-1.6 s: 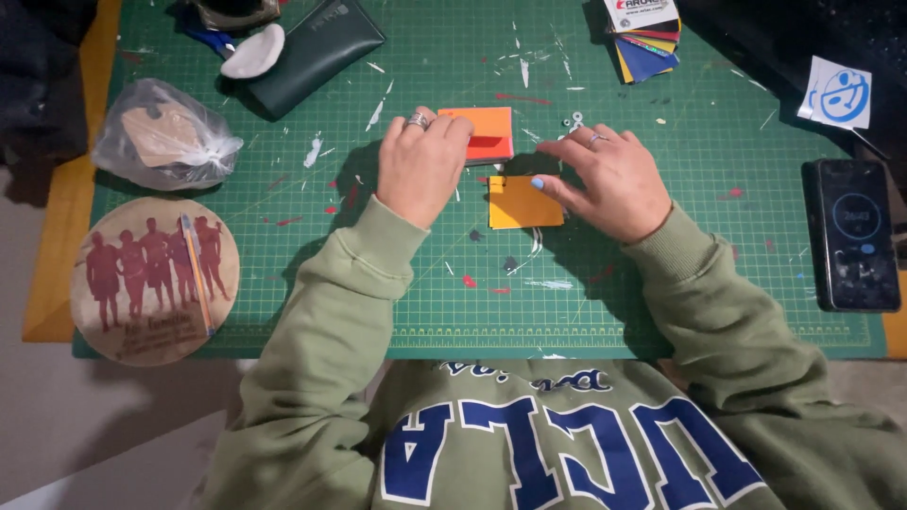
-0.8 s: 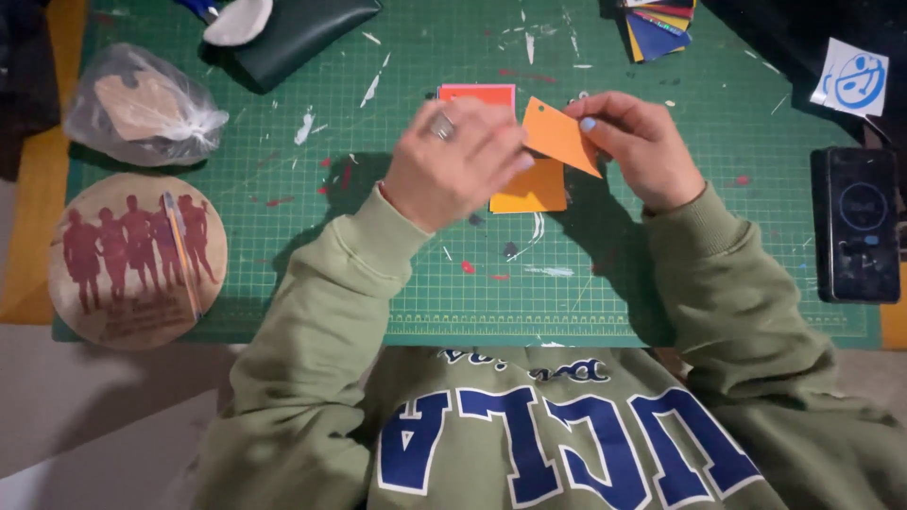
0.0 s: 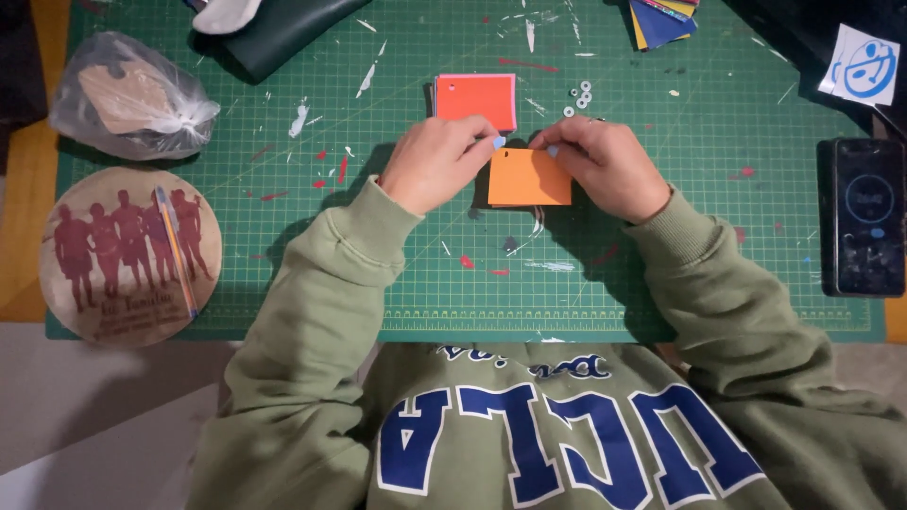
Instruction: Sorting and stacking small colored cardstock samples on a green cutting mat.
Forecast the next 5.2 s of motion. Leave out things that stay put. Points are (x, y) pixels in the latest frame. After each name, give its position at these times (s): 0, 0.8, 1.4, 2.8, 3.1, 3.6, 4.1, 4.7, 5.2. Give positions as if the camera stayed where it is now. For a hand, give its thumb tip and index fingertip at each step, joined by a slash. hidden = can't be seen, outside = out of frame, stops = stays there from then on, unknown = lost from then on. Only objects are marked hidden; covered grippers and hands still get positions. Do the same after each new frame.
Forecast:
red-orange card: (475, 101) (475, 101) (483, 96) (536, 180) stops
light pink card: hidden hidden (485, 83) (474, 98) stops
left hand: (488, 132)/(490, 150) (472, 125)/(463, 101) (467, 106)/(463, 109) (496, 120)/(491, 126) (494, 136)/(488, 144) (483, 133)/(487, 154) (470, 115)/(474, 109) (478, 147)/(484, 136) (470, 174)/(476, 154)
right hand: (556, 149)/(537, 142) (556, 145)/(542, 140) (558, 139)/(544, 134) (556, 151)/(545, 151) (558, 151)/(546, 148) (553, 149)/(541, 140) (549, 158)/(545, 146) (539, 213)/(532, 147) (594, 185)/(600, 164)

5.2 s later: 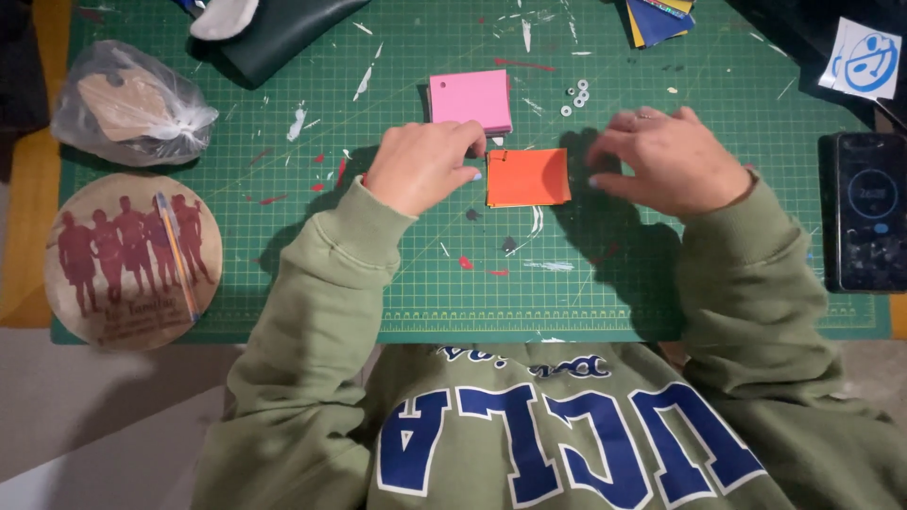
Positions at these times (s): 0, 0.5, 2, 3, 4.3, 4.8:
light pink card: (469, 99) (469, 99) (544, 131) (475, 98) (517, 155) (552, 168)
hot pink card: hidden hidden hidden (487, 60) (475, 95) (475, 95)
left hand: (470, 175)/(475, 155) (477, 182)/(475, 169) (520, 131)/(535, 138) (444, 81)/(446, 69) (489, 124)/(498, 123) (485, 137)/(500, 138)
right hand: (594, 184)/(601, 163) (585, 189)/(576, 186) (592, 110)/(562, 118) (566, 113)/(555, 91) (565, 120)/(551, 98) (574, 137)/(565, 133)

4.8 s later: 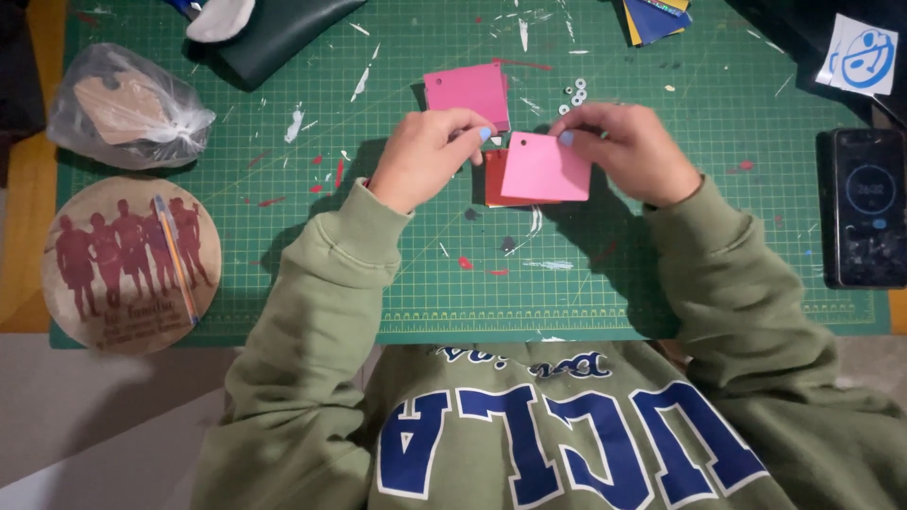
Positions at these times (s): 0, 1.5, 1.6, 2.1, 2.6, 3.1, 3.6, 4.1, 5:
light pink card: (546, 167) (531, 168) (532, 171) (528, 179) (530, 181) (539, 171) (533, 174) (527, 177) (523, 179)
left hand: (478, 137)/(493, 138) (490, 131)/(477, 176) (486, 135)/(487, 172) (494, 129)/(485, 177) (488, 135)/(490, 173) (490, 137)/(501, 157) (485, 156)/(502, 147) (487, 149)/(502, 141) (451, 101)/(458, 100)
right hand: (567, 136)/(558, 132) (550, 136)/(535, 132) (549, 139)/(537, 134) (542, 144)/(530, 141) (544, 149)/(531, 142) (555, 140)/(542, 137) (552, 140)/(537, 132) (543, 145)/(529, 137) (524, 212)/(523, 147)

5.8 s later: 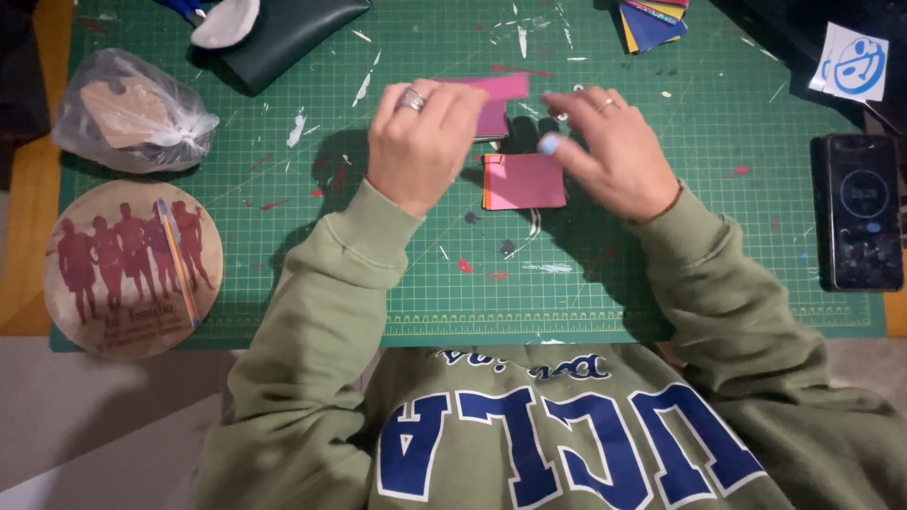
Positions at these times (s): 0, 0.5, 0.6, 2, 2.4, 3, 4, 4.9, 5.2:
hot pink card: (490, 89) (537, 147) (532, 152) (526, 180) (525, 179) (522, 180) (522, 199) stops
plum purple card: (490, 120) (490, 120) (490, 120) (490, 120) (490, 120) (469, 105) (514, 128) (521, 165) (518, 168)
left hand: (467, 89)/(478, 99) (533, 157)/(514, 140) (497, 112)/(489, 112) (467, 117)/(465, 122) (462, 126)/(460, 104) (461, 137)/(457, 113) (515, 131)/(507, 136) (490, 134)/(487, 130) (486, 141)/(486, 146)
right hand: (545, 143)/(547, 100) (566, 134)/(544, 118) (564, 134)/(540, 120) (535, 157)/(528, 139) (526, 202)/(531, 132) (525, 222)/(525, 144) (583, 107)/(561, 71) (548, 142)/(531, 127) (544, 147)/(528, 132)

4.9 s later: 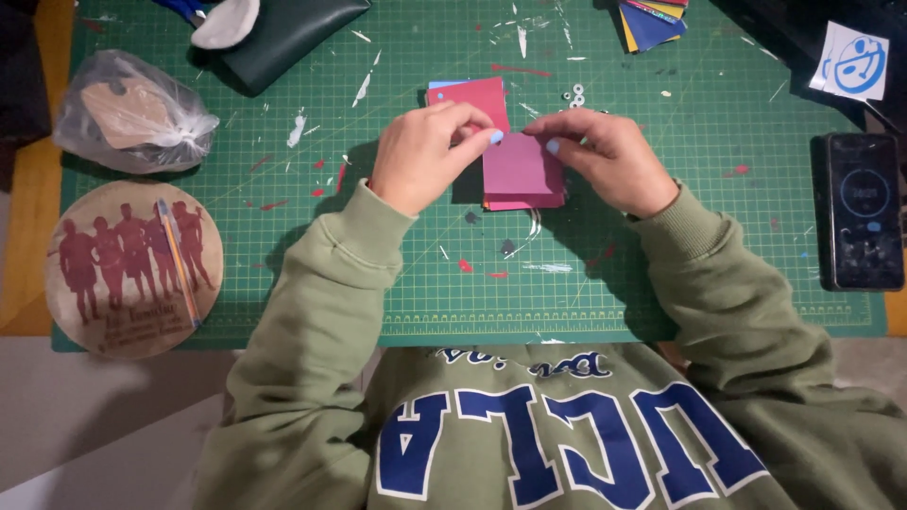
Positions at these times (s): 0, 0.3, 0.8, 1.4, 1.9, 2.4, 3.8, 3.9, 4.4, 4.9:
plum purple card: (523, 164) (520, 167) (522, 172) (525, 176) (523, 180) (521, 181) (523, 201) stops
crimson red card: (471, 101) (471, 101) (471, 101) (471, 101) (471, 101) (471, 101) (516, 125) (528, 161) (526, 163) (520, 174)
left hand: (491, 134)/(489, 130) (488, 141)/(487, 146) (481, 142)/(485, 153) (483, 149)/(501, 142) (485, 157)/(496, 143) (493, 160)/(498, 158) (496, 116)/(509, 123) (517, 136)/(521, 143) (474, 112)/(487, 103) (483, 139)/(489, 137)
right hand: (550, 142)/(533, 127) (545, 147)/(529, 132) (540, 150)/(526, 140) (543, 149)/(529, 140) (531, 177)/(536, 144) (529, 217)/(524, 147) (583, 109)/(555, 91) (564, 125)/(544, 101) (563, 138)/(537, 126) (546, 154)/(526, 140)

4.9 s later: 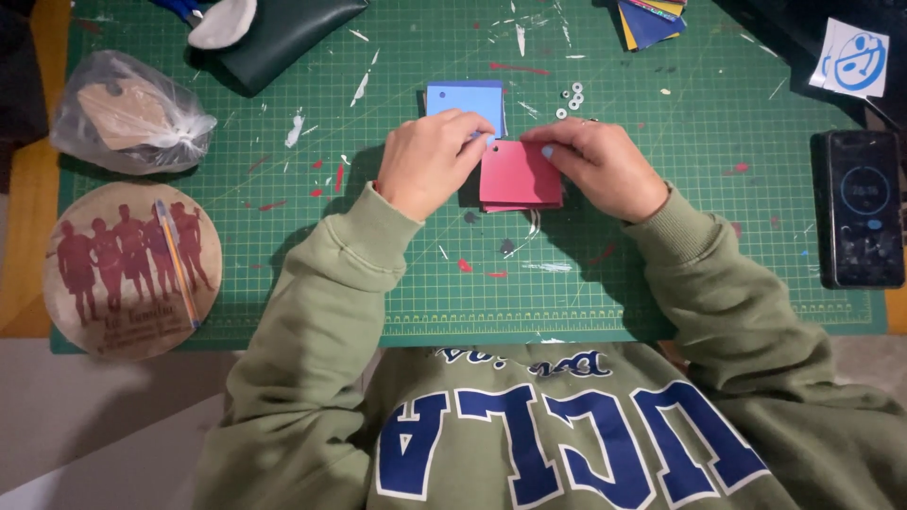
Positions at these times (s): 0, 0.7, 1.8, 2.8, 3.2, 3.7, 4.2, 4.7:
crimson red card: (520, 171) (524, 177) (527, 198) (527, 198) (527, 198) (527, 198) (527, 198) hidden
light blue card: (466, 106) (466, 106) (470, 109) (522, 134) (528, 170) (524, 171) (526, 175) (521, 180)
left hand: (482, 137)/(489, 135) (489, 159)/(506, 140) (467, 135)/(467, 116) (536, 163)/(525, 156) (475, 107)/(484, 99) (484, 137)/(491, 136) (483, 152)/(500, 144) (480, 135)/(493, 126)
right hand: (546, 151)/(526, 137) (552, 154)/(530, 141) (554, 152)/(536, 138) (555, 134)/(543, 119) (559, 142)/(534, 137) (556, 148)/(537, 136) (561, 152)/(540, 135) (524, 205)/(530, 139)

